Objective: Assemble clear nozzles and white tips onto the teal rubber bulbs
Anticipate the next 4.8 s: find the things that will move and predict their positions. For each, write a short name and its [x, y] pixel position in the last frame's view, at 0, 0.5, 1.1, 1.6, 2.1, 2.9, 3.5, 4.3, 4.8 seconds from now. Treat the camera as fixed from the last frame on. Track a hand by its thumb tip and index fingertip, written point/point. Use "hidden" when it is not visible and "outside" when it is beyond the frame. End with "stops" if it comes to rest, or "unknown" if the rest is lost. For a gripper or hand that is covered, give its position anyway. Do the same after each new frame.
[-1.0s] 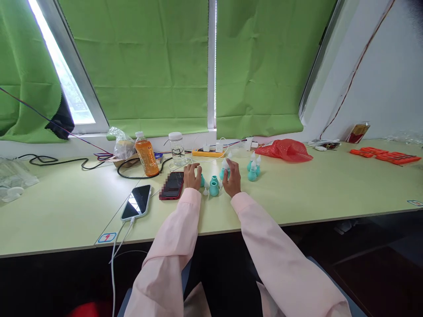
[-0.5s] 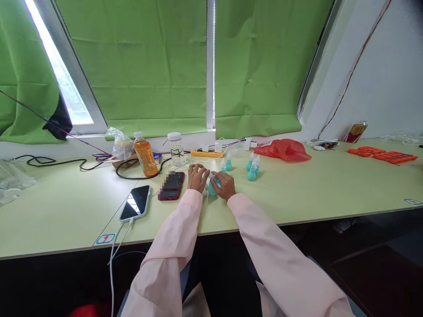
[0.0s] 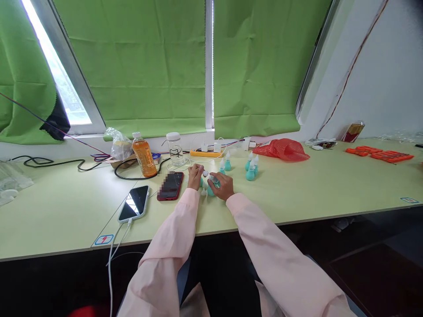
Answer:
teal rubber bulb: [213, 180] [221, 177] [217, 183] [216, 184] [218, 183] [219, 184] [220, 183] [222, 179] [222, 179]
clear nozzle: [206, 174] [217, 172] stops
left hand: [201, 166]/[205, 175] [208, 176]/[207, 177] [211, 174]/[211, 173] [212, 174]/[212, 174] [212, 175]/[213, 177] stops
right hand: [210, 181]/[209, 175] [217, 175]/[217, 170] [214, 173]/[214, 169] [213, 173]/[213, 169] [215, 171]/[213, 171] [215, 173]/[214, 172] stops

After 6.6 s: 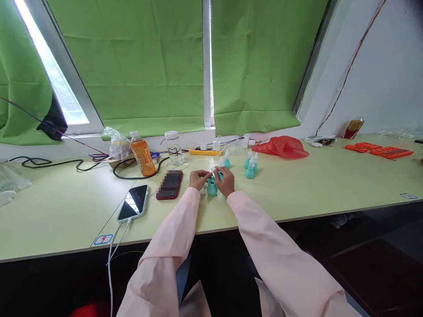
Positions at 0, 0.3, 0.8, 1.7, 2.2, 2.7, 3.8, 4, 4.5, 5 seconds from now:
teal rubber bulb: [221, 176] [222, 174] [218, 175] [212, 177] [210, 178] [217, 175] [230, 172] [232, 176] stops
teal rubber bulb: [249, 173] [249, 173] [249, 173] [249, 173] [249, 173] [249, 173] [249, 173] [247, 171] [241, 168] [236, 165]
clear nozzle: [215, 171] [217, 169] [211, 171] [204, 173] [202, 175] [193, 166] hidden hidden hidden hidden
left hand: [213, 173]/[212, 175] [206, 176]/[207, 176] [205, 171]/[208, 170] [209, 170]/[202, 178] [205, 167]/[201, 175] [193, 159]/[195, 172] [203, 177]/[209, 174] [203, 177]/[208, 173] [204, 176]/[208, 174] [205, 170]/[207, 168]
right hand: [216, 171]/[214, 168] [218, 170]/[217, 167] [212, 174]/[211, 168] [205, 178]/[206, 174] [204, 179]/[205, 175] [211, 173]/[212, 169] [230, 170]/[232, 164] [238, 167]/[243, 158] [242, 171]/[247, 165] [232, 168]/[233, 159]

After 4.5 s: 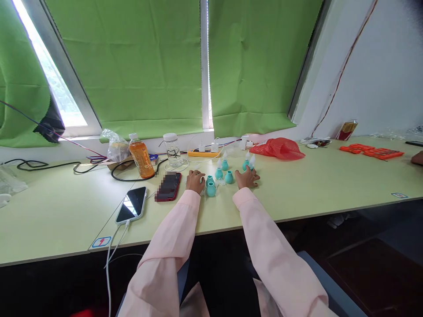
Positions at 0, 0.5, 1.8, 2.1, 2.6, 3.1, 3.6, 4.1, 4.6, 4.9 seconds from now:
teal rubber bulb: [239, 170] [233, 167] [217, 177] [214, 177] [217, 174] [216, 178] stops
left hand: [202, 178]/[206, 175] [203, 172]/[205, 170] [202, 170]/[200, 175] [208, 178]/[207, 178] [206, 171]/[207, 169] [208, 171]/[208, 174] [208, 172]/[209, 174] [205, 172]/[207, 172] [211, 173]/[209, 171] [209, 171]/[210, 171]
right hand: [239, 173]/[245, 166] [229, 170]/[231, 161] [212, 177]/[213, 171] [210, 178]/[212, 169] [214, 173]/[211, 170] [215, 172]/[214, 171] stops

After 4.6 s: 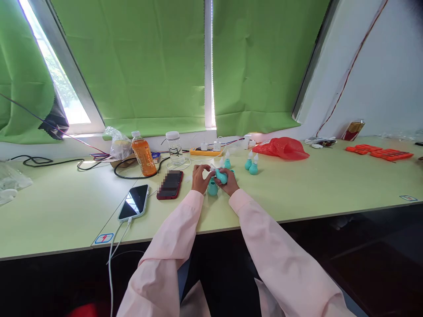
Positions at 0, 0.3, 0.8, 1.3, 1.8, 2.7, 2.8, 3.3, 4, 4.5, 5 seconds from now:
teal rubber bulb: [222, 178] [221, 177] [228, 174] [221, 177] [217, 176] [222, 175] [222, 174] [217, 173] [213, 171] stops
clear nozzle: [213, 169] [213, 168] [223, 165] [214, 171] [208, 173] [201, 168] [203, 172] hidden hidden hidden hidden
left hand: [214, 172]/[212, 170] [212, 170]/[212, 170] [203, 166]/[205, 166] [208, 175]/[210, 176] [209, 168]/[204, 178] [202, 163]/[201, 173] [210, 170]/[207, 173] [208, 178]/[207, 175] [205, 176]/[203, 174] [203, 175]/[204, 174] [196, 177]/[200, 171]
right hand: [220, 171]/[219, 171] [220, 171]/[219, 171] [227, 168]/[225, 169] [218, 170]/[218, 168] [211, 177]/[211, 173] [218, 168]/[217, 166] [219, 167]/[219, 165] [218, 171]/[220, 170] [213, 168]/[213, 168] [222, 164]/[221, 160] [218, 166]/[227, 161]

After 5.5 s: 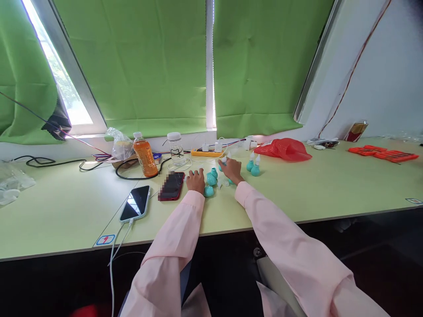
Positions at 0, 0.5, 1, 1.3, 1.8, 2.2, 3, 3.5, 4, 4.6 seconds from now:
teal rubber bulb: hidden hidden hidden hidden [226, 177] [221, 180] [222, 185] stops
left hand: [199, 176]/[203, 171] [214, 176]/[212, 184] [213, 172]/[212, 186] [217, 177]/[213, 181] [217, 181]/[213, 179] [216, 177]/[216, 173] [216, 175]/[218, 176] [214, 179]/[216, 180] [215, 177]/[216, 177] [216, 175]/[217, 177]
right hand: [220, 160]/[224, 164] [218, 184]/[219, 184] [217, 183]/[217, 186] [220, 180]/[220, 183] [222, 178]/[224, 169] [218, 179]/[220, 168] [218, 179]/[218, 172] stops

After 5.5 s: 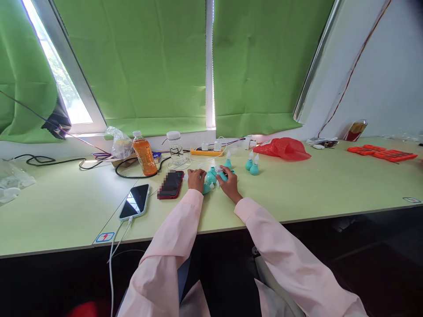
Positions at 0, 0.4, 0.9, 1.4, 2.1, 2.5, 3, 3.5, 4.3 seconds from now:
teal rubber bulb: [223, 177] [219, 178] [217, 183] [218, 181] [218, 183] [224, 177] [250, 162] [247, 171] [245, 176]
clear nozzle: [219, 171] [213, 174] hidden hidden hidden [202, 172] [223, 186] [223, 186] [219, 187]
left hand: [205, 173]/[206, 175] [205, 171]/[206, 175] [211, 175]/[210, 185] [214, 175]/[211, 178] [213, 174]/[210, 184] [203, 167]/[205, 178] [227, 188]/[222, 186] [225, 185]/[222, 186] [215, 178]/[209, 178]
right hand: [219, 175]/[220, 167] [215, 180]/[212, 170] [211, 185]/[212, 182] [213, 181]/[214, 181] [214, 184]/[213, 184] [218, 177]/[219, 179] [247, 163]/[252, 158] [243, 169]/[247, 167] [256, 164]/[262, 162]

